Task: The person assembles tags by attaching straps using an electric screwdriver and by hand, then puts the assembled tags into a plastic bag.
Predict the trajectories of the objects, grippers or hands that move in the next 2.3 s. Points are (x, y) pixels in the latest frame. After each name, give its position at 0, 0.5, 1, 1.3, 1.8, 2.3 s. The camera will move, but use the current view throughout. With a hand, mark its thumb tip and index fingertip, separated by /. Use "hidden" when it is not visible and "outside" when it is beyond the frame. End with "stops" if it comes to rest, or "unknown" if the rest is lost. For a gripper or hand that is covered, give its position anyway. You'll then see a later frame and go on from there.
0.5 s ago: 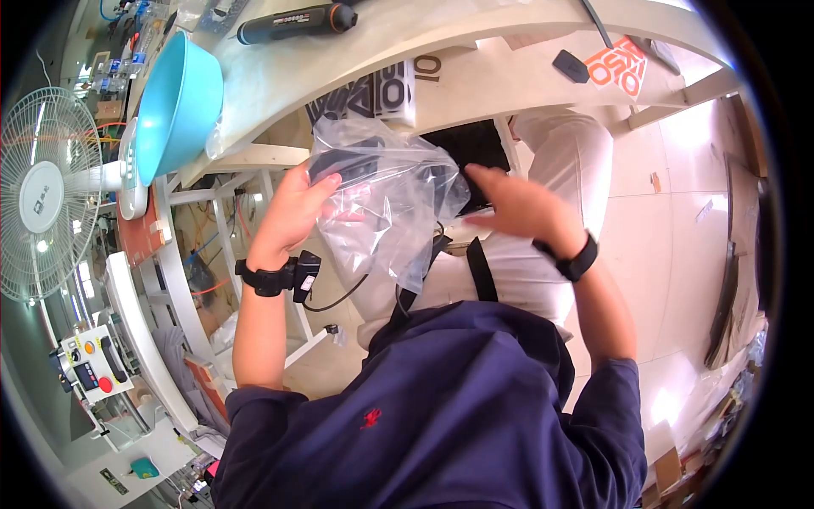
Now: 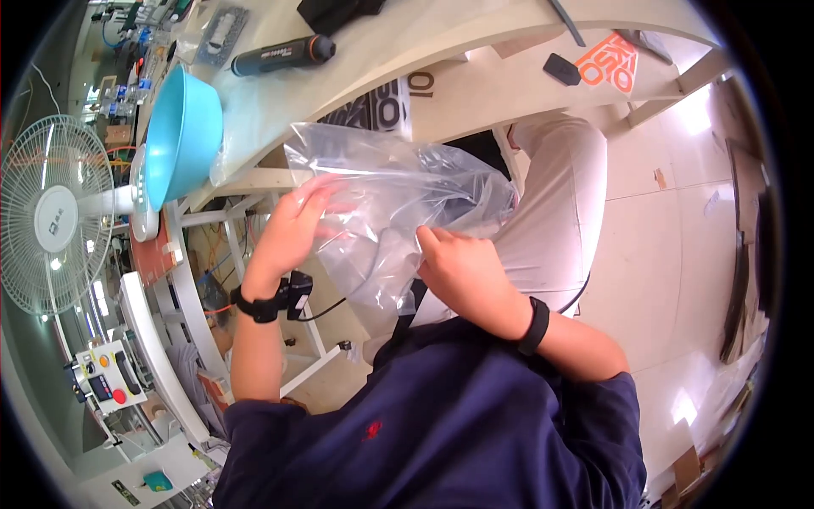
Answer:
clear plastic bag: (394, 210) (311, 260) (405, 264) (451, 222) (605, 130) hidden
left hand: (328, 188)/(343, 176) (170, 328)/(185, 304) (389, 291)/(372, 245) (404, 253)/(401, 236) (481, 180)/(488, 125) (466, 230)/(476, 206)
right hand: (430, 255)/(435, 246) (420, 275)/(433, 205) (395, 275)/(374, 233) (486, 246)/(469, 205) (667, 148)/(668, 132) (598, 10)/(606, 3)

